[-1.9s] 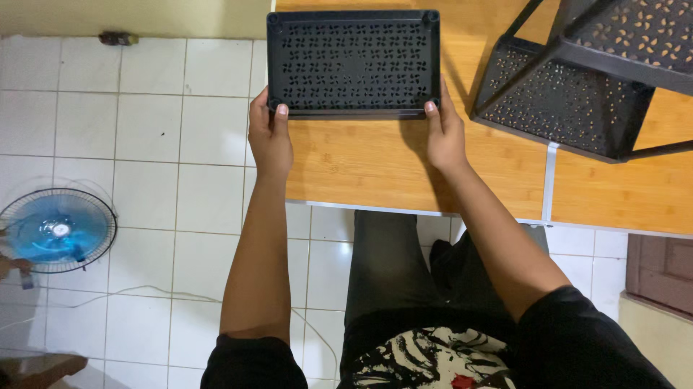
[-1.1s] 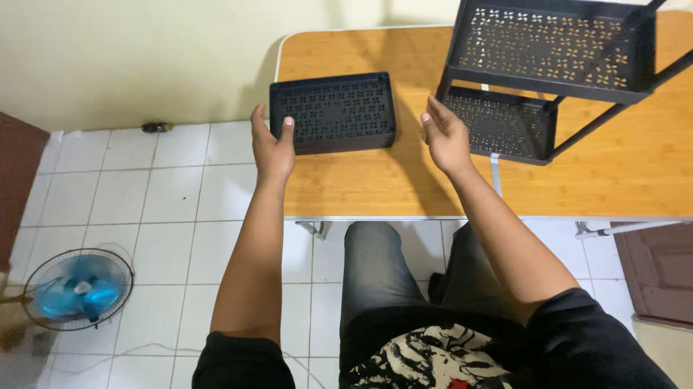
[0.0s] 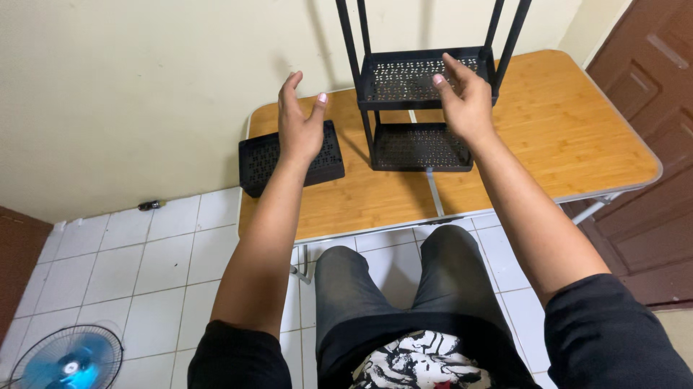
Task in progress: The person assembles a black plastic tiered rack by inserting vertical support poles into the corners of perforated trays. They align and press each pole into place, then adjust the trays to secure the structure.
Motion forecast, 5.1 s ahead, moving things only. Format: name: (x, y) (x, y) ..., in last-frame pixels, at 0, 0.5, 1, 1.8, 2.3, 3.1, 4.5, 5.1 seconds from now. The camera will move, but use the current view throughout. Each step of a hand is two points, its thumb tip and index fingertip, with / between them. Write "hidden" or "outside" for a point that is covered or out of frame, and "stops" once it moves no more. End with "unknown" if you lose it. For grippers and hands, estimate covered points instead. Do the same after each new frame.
black tiered rack: (424, 86) (424, 86) (435, 68) (431, 53) (433, 58) (429, 59) stops
black support pole: (349, 43) (349, 43) (365, 45) (356, 44) (355, 42) (357, 42) (352, 37) (354, 37)
left hand: (324, 94)/(298, 71) (354, 70)/(332, 47) (375, 56)/(375, 44) (379, 41)/(369, 64) (377, 42)/(364, 62) (379, 40)/(363, 63) (346, 35)/(358, 44) (369, 32)/(369, 47)
right hand: (436, 77)/(446, 54) (393, 103)/(400, 76) (369, 119)/(371, 102) (371, 109)/(369, 107) (370, 111)/(370, 106) (370, 108)/(362, 105) (368, 109)/(364, 108) (376, 105)/(375, 109)

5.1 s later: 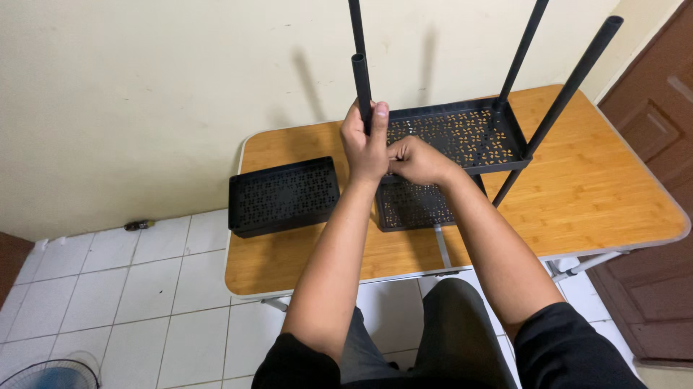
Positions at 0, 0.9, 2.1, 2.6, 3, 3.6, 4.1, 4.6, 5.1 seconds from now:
left hand: (383, 106)/(382, 117) (371, 109)/(377, 107) (365, 107)/(374, 110) (374, 105)/(379, 112) (395, 101)/(376, 125) (360, 106)/(372, 110) (371, 102)/(383, 99) (398, 104)/(372, 127) (396, 102)/(371, 126)
right hand: (387, 166)/(385, 171) (389, 168)/(386, 171) (385, 167)/(387, 168) (384, 166)/(385, 169) (384, 168)/(380, 168) (376, 175)/(371, 170) (381, 172)/(373, 166) (380, 175)/(375, 170) (380, 174)/(369, 168)

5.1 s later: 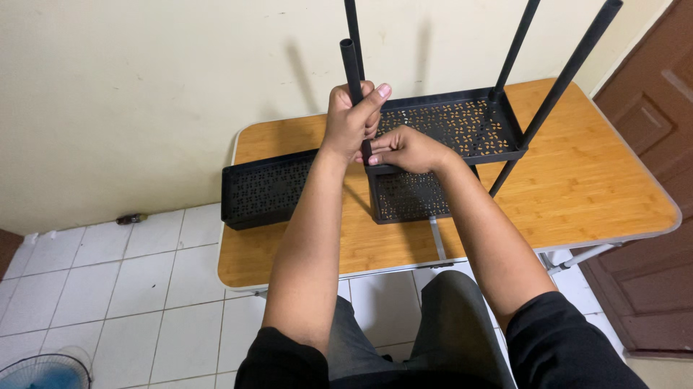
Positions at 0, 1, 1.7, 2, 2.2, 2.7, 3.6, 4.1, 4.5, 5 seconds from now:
left hand: (386, 87)/(361, 111) (382, 77)/(366, 115) (359, 90)/(367, 86) (364, 86)/(369, 98) (385, 84)/(371, 106) (355, 74)/(366, 103) (381, 81)/(370, 112) (369, 77)/(364, 113) (369, 77)/(371, 104) (374, 76)/(372, 105)
right hand: (371, 162)/(360, 156) (368, 161)/(364, 155) (378, 153)/(378, 161) (380, 155)/(378, 160) (379, 154)/(378, 159) (368, 162)/(366, 155) (369, 162)/(365, 157) (370, 164)/(363, 155) (370, 164)/(377, 154) (372, 159)/(369, 148)

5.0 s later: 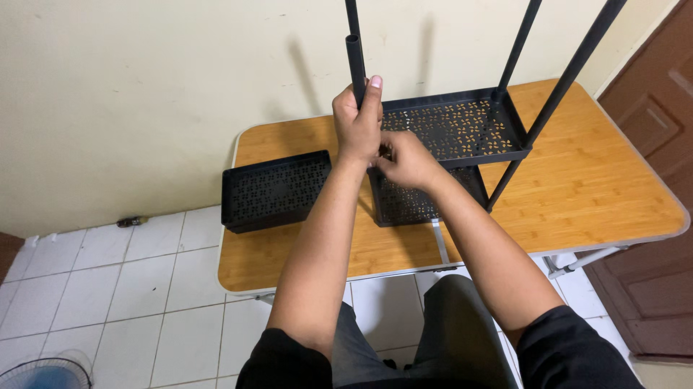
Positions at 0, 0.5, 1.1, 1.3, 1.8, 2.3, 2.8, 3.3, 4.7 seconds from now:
left hand: (377, 79)/(375, 107) (362, 87)/(369, 89) (383, 78)/(375, 109) (385, 85)/(375, 113) (363, 84)/(372, 96) (366, 84)/(377, 103) (385, 85)/(367, 114) (365, 90)/(369, 86) (354, 90)/(369, 92)

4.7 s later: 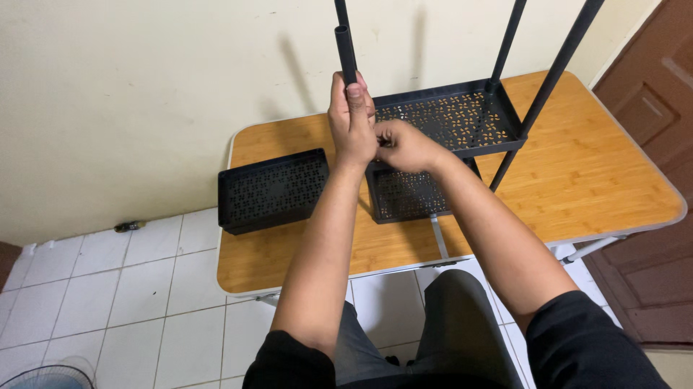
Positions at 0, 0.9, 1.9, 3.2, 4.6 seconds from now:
left hand: (351, 87)/(366, 90) (370, 80)/(369, 110) (384, 87)/(369, 108) (355, 85)/(367, 101) (358, 85)/(363, 82)
right hand: (373, 152)/(365, 148) (370, 161)/(371, 154) (376, 159)/(381, 158) (379, 156)/(382, 156) (377, 153)/(384, 152)

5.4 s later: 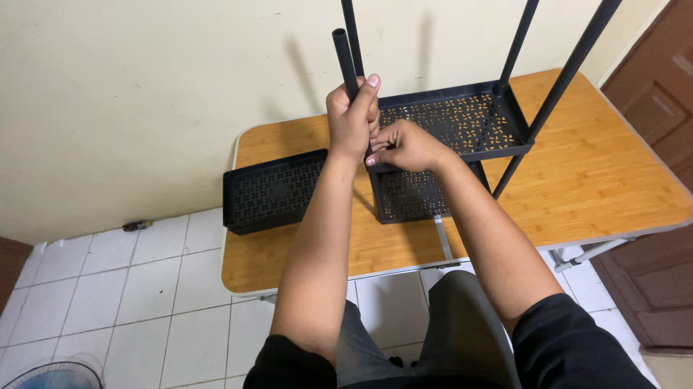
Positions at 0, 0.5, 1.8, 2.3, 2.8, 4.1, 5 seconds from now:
left hand: (374, 74)/(365, 105) (357, 86)/(361, 83) (363, 88)/(370, 98) (375, 89)/(375, 105) (379, 84)/(366, 116) (378, 86)/(373, 113) (356, 96)/(372, 106)
right hand: (371, 163)/(370, 159) (381, 153)/(386, 154) (380, 157)/(378, 158) (379, 157)/(379, 157) (370, 165)/(370, 157) (369, 165)/(370, 158) (385, 155)/(382, 157)

